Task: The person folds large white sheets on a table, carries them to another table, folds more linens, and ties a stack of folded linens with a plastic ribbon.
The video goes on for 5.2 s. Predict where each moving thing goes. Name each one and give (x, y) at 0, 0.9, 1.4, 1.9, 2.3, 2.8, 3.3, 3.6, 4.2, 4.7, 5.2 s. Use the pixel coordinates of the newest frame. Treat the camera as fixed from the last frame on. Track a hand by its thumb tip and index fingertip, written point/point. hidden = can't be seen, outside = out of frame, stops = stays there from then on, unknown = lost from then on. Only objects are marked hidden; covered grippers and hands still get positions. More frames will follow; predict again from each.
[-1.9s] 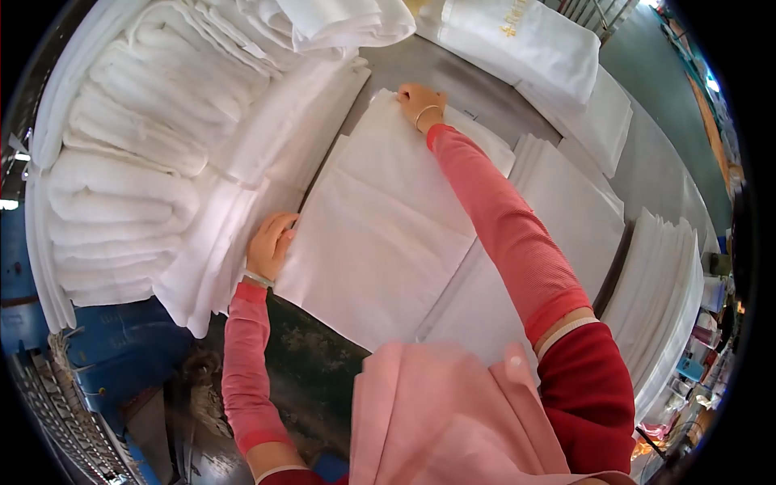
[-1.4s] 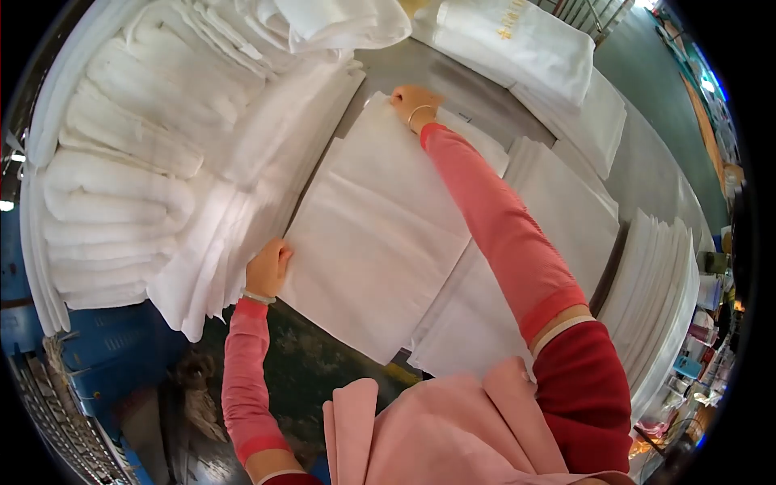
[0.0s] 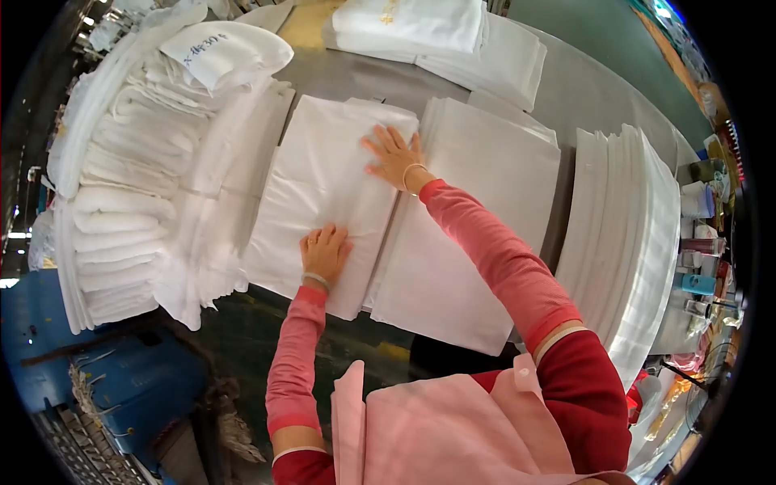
small folded white cloth: (330, 204) (334, 204) (352, 201) stops
large folded white sheet: hidden hidden hidden outside outside outside outside outside outside outside (596, 484)
left hand: (350, 243)/(345, 231) (289, 245)/(282, 234) (268, 294)/(267, 289) (595, 309)/(590, 284) (672, 379)/(674, 371) (662, 403)/(664, 397) (616, 462)/(617, 459) (611, 444)/(613, 440) outside/(562, 483) (562, 483)/(562, 480) (630, 448)/(628, 445)
right hand: (370, 167)/(367, 139) (372, 167)/(369, 138) (583, 182)/(574, 158) (647, 387)/(653, 374) (585, 451)/(584, 450) (569, 455)/(566, 454) outside outside outside outside outside

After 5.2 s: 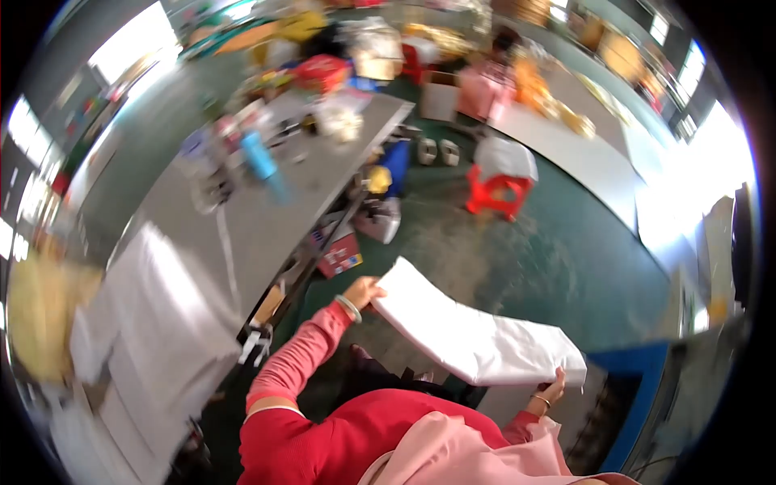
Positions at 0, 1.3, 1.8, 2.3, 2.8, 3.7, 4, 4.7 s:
large folded white sheet: (479, 337) (151, 317) (153, 309) (145, 315) (152, 321) stops
white plastic ribbon: (227, 249) (227, 249) (227, 249) (227, 249) (227, 249) (227, 249) (227, 249) (173, 235)
left hand: (383, 292)/(387, 291) (195, 364)/(196, 365) (193, 338)/(170, 350) (197, 341)/(169, 331) (191, 344)/(163, 334) (203, 345)/(172, 336) (205, 346)/(173, 338) (208, 340)/(177, 338)
right hand: (560, 370)/(555, 368) (131, 231)/(135, 223) (184, 267)/(186, 271) (195, 321)/(193, 316) (204, 321)/(202, 317) (208, 297)/(206, 297) (225, 253)/(229, 244) (157, 208)/(159, 223)

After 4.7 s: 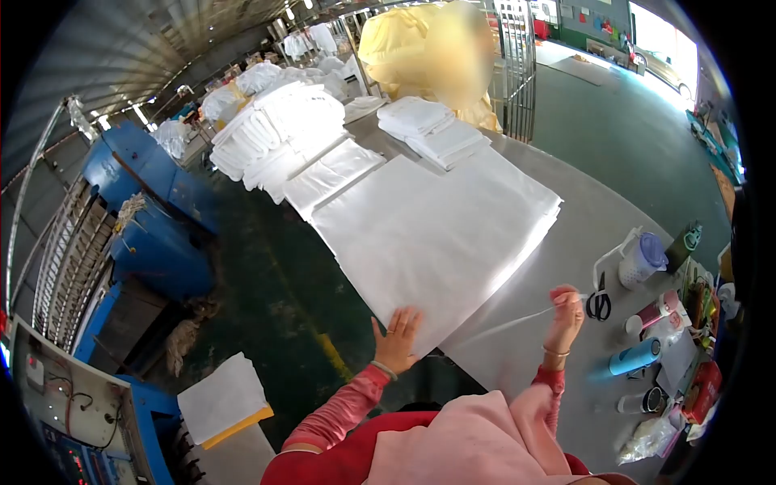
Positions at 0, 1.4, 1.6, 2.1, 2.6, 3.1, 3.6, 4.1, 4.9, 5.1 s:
large folded white sheet: (446, 242) (446, 242) (446, 242) (445, 245) (456, 253) (454, 254) (466, 255) (458, 254) stops
stack of folded white sheets: (451, 249) (451, 249) (451, 250) (449, 253) (461, 261) stops
white plastic ribbon: (543, 313) (439, 369) (480, 364) (477, 343) (519, 338) (504, 335) (513, 321) (522, 305) stops
left hand: (421, 353)/(421, 317) (385, 359)/(394, 360) (397, 342)/(405, 340) (383, 316)/(391, 313) (384, 313)/(391, 310) (374, 295)/(377, 295) (421, 233)/(424, 231) (400, 211)/(399, 212) (349, 270)/(343, 262) (354, 335)/(350, 331)
right hand: (575, 298)/(557, 302) (554, 364)/(554, 361) (554, 355)/(554, 349) (533, 332)/(533, 326) (559, 322)/(557, 318) (518, 315)/(511, 315) (525, 276)/(529, 279) (530, 321)/(522, 319) (521, 383)/(517, 379) (515, 388)/(512, 383)

